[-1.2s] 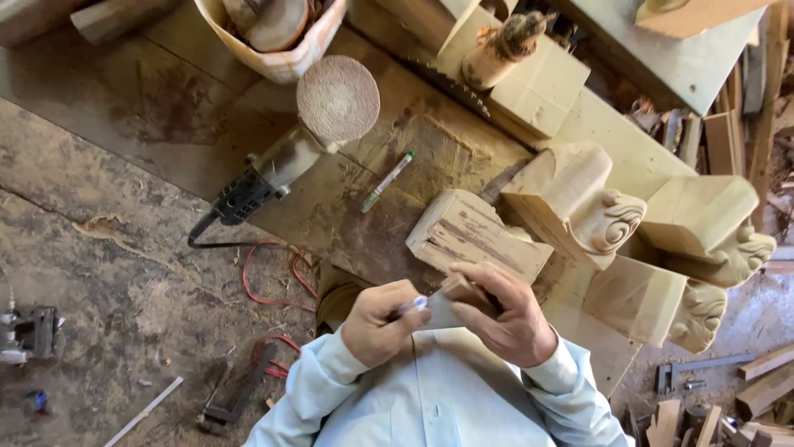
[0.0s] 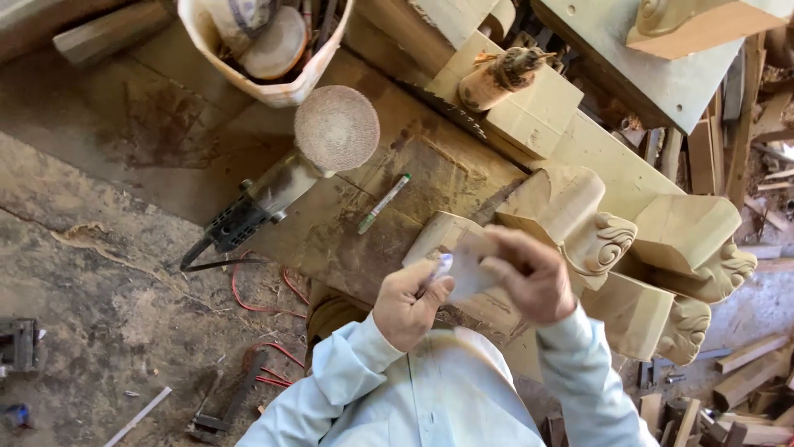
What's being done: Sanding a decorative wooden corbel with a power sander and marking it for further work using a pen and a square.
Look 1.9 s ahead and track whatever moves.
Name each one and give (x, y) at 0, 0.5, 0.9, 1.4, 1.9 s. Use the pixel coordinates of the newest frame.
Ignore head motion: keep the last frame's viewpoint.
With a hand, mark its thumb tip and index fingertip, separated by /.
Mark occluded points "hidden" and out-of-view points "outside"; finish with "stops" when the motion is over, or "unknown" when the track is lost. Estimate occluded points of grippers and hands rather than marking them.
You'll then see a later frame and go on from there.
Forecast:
white and blue pen: (439, 269) (354, 282) (418, 256) (419, 248) (414, 248)
triangular metal square with wooden stock: (473, 263) (470, 238) stops
left hand: (449, 279)/(450, 280) (390, 279)/(395, 283) (442, 247)/(449, 230) (440, 240)/(445, 222) (433, 240)/(440, 221)
right hand: (472, 262)/(478, 226) (486, 235)/(492, 205) stops

